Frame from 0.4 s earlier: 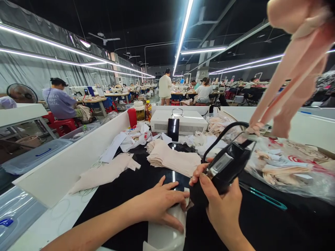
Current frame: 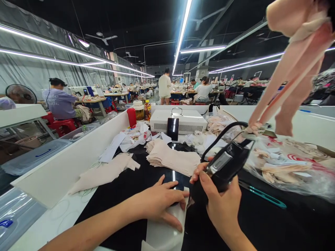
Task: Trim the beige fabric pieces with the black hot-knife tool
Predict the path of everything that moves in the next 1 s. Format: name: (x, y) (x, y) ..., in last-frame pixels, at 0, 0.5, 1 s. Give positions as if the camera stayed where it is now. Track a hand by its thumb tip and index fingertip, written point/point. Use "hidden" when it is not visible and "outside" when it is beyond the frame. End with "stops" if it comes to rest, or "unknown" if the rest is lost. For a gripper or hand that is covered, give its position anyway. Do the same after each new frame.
black hot-knife tool: (222, 168) (223, 173) (228, 180)
right hand: (197, 169)/(210, 163) (198, 173)/(209, 167) (200, 181)/(207, 172)

